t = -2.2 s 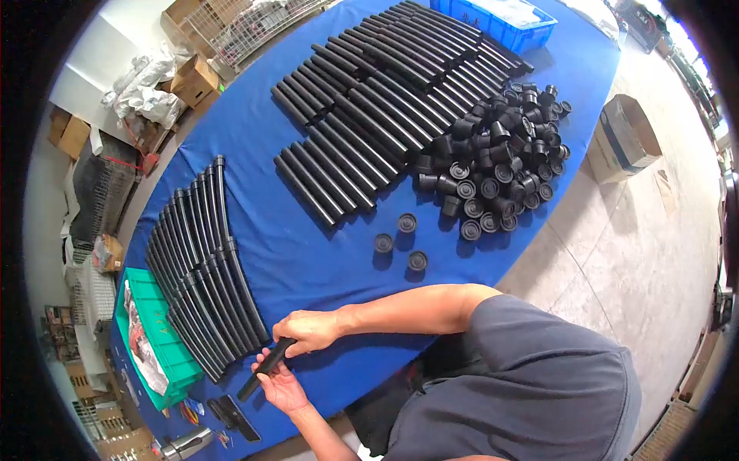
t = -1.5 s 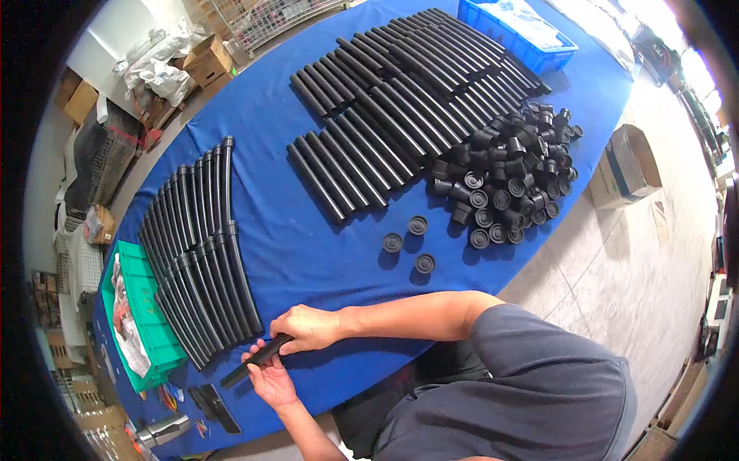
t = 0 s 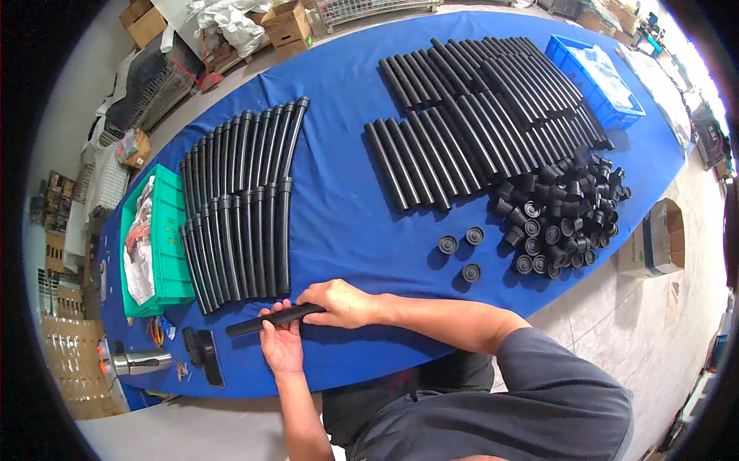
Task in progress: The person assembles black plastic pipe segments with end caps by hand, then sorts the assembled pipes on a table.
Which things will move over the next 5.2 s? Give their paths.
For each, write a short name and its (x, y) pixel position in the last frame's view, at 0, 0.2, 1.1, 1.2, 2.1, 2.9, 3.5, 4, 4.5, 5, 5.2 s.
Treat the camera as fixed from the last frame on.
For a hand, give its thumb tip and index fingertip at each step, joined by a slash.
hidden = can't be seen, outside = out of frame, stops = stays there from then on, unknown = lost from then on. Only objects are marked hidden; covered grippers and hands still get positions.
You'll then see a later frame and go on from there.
black pipe with end cap: (276, 318) (276, 319) (278, 318) (277, 316) (275, 317) (279, 315) (279, 315) (280, 317) (277, 314) (292, 324) (287, 320)
left hand: (263, 323)/(265, 310) (262, 324)/(265, 310) (263, 324)/(267, 311) (263, 321)/(267, 309) (261, 321)/(266, 310) (263, 320)/(267, 310) (263, 322)/(267, 311) (265, 322)/(268, 310) (275, 318)/(287, 308) (295, 341)/(286, 324) (288, 334)/(277, 318)
right hand: (311, 321)/(304, 305) (311, 320)/(304, 306) (307, 317)/(301, 298) (308, 316)/(300, 299) (305, 317)/(296, 299) (314, 317)/(304, 297) (315, 320)/(306, 303) (313, 316)/(306, 300) (307, 303)/(305, 301) (315, 315)/(308, 308) (314, 311)/(311, 306)

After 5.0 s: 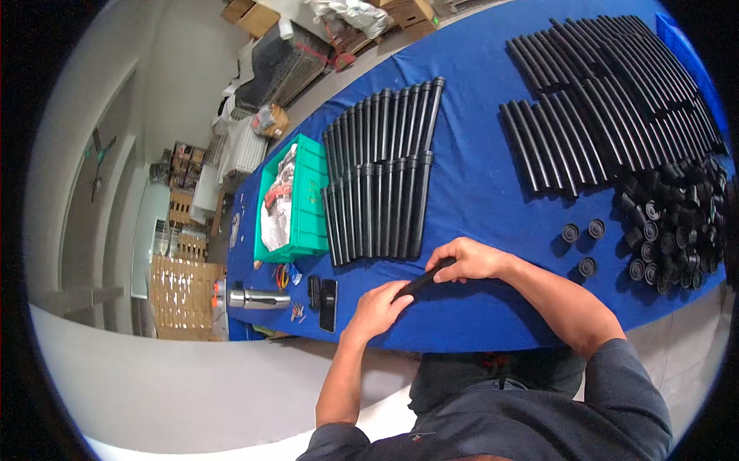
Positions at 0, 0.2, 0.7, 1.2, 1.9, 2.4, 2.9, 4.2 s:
black pipe with end cap: (413, 286) (406, 281) (378, 152) (391, 113) (398, 115) (403, 111) (409, 106) (409, 106)
left hand: (412, 300)/(408, 283) (407, 292)/(401, 276) (382, 170)/(370, 143) (398, 117)/(391, 101) (399, 117)/(386, 109) (263, 303)/(254, 305) (259, 289)/(246, 308) (352, 379)/(336, 369)
right hand: (435, 279)/(431, 272) (435, 275)/(434, 270) (429, 258)/(430, 239) (432, 254)/(431, 244) (434, 251)/(432, 246) (436, 257)/(433, 249) (439, 255)/(438, 248) (326, 406)/(308, 377)

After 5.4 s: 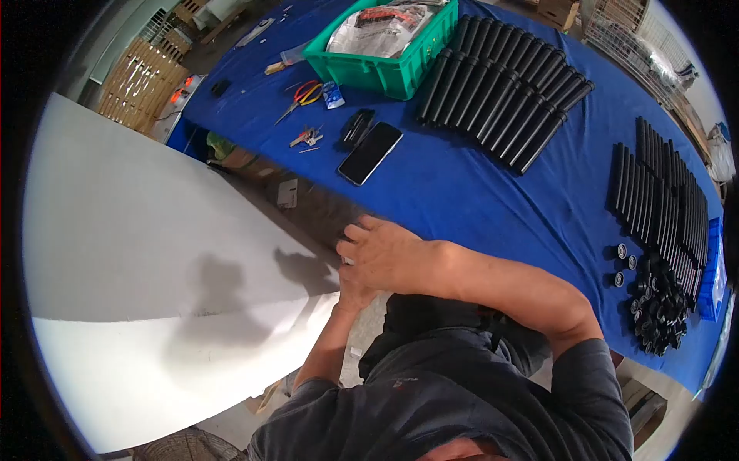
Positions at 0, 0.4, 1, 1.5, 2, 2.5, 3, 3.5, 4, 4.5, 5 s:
stainless steel thermos: hidden (365, 263) (353, 248) (323, 246) (319, 245) (319, 247) (332, 242) (260, 166) (282, 88) (290, 90) (292, 88)
steel thermos lid cup: hidden (356, 235) (395, 240) (392, 245) (386, 247) (384, 248) (378, 236) (408, 162) stops
left hand: (390, 278)/(378, 250) (385, 274)/(359, 243) (358, 266)/(341, 224) (341, 266)/(344, 221) (335, 267)/(342, 221) (333, 266)/(341, 222) (342, 259)/(319, 219) (270, 160)/(237, 151) (289, 76)/(260, 78) (298, 76)/(271, 77) (298, 79)/(268, 80)
right hand: (371, 278)/(351, 269) (380, 253)/(355, 213) (403, 260)/(397, 218) (398, 264)/(393, 228) (394, 266)/(387, 229) (393, 266)/(385, 230) (386, 259)/(381, 217) (406, 181)/(416, 145) (405, 181)/(426, 137) (407, 178)/(426, 136) (411, 178)/(428, 135)

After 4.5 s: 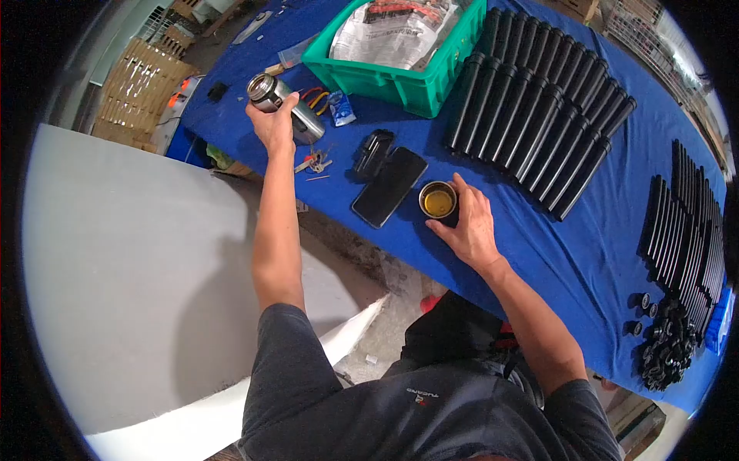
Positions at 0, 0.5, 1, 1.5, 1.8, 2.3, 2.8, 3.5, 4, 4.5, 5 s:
smartphone: (389, 186) (389, 186) (397, 180) (371, 161) (371, 159) (363, 160) (366, 164) (370, 171) stops
small black case: (373, 154) (373, 154) (374, 153) (346, 134) (342, 131) (345, 137) stops
bunch of four black pipes: (663, 229) (663, 229) (663, 229) (663, 229) (663, 229) (663, 229) (663, 229) (661, 232) (655, 224) (653, 224) (646, 221)
left hand: (297, 93)/(264, 95) (297, 95)/(262, 97) (402, 204)/(380, 170) (387, 178)/(352, 155) (384, 175)/(352, 156) (377, 180)/(350, 156) (665, 189)/(672, 171) (663, 241)/(669, 224) (661, 236)/(667, 211) (657, 235)/(664, 214) (652, 236)/(656, 212)
right hand: (433, 224)/(457, 175) (437, 224)/(460, 175) (446, 234)/(474, 180) (506, 278)/(534, 235) (509, 276)/(531, 238) (545, 304)/(555, 276) (578, 300)/(574, 291) (575, 301)/(576, 294) (577, 298)/(575, 291) (574, 298)/(572, 288) (572, 309)/(570, 291)

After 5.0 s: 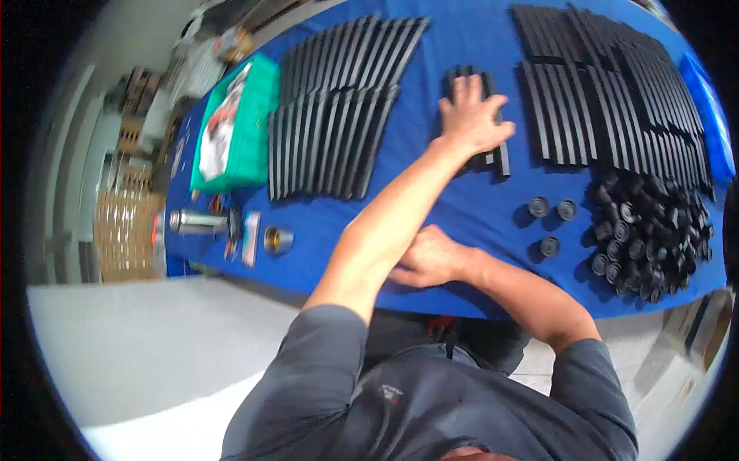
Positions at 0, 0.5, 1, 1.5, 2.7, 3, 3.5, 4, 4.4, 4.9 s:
bunch of four black pipes: (478, 121) (437, 161) (424, 179) (423, 175) (417, 176) stops
bunch of three black pipes: (532, 31) (532, 31) (532, 31) (532, 31) (532, 31) (532, 31) (532, 31) (532, 31) (534, 27) (519, 25)
left hand: (508, 128)/(500, 99) (465, 172)/(462, 141) (459, 190)/(450, 155) (462, 196)/(452, 156) (513, 68)/(507, 50) (441, 91)/(433, 85) (374, 219)/(369, 199) (387, 199)/(382, 177) (392, 202)/(386, 180) (396, 204)/(387, 184)
right hand: (393, 273)/(384, 256) (392, 316)/(409, 304) (389, 288)/(396, 279) (391, 286)/(397, 279) (393, 286)/(396, 279) (392, 290)/(395, 280) (435, 217)/(447, 187) (481, 92)/(494, 76) (512, 46)/(533, 37) (506, 46)/(514, 32)

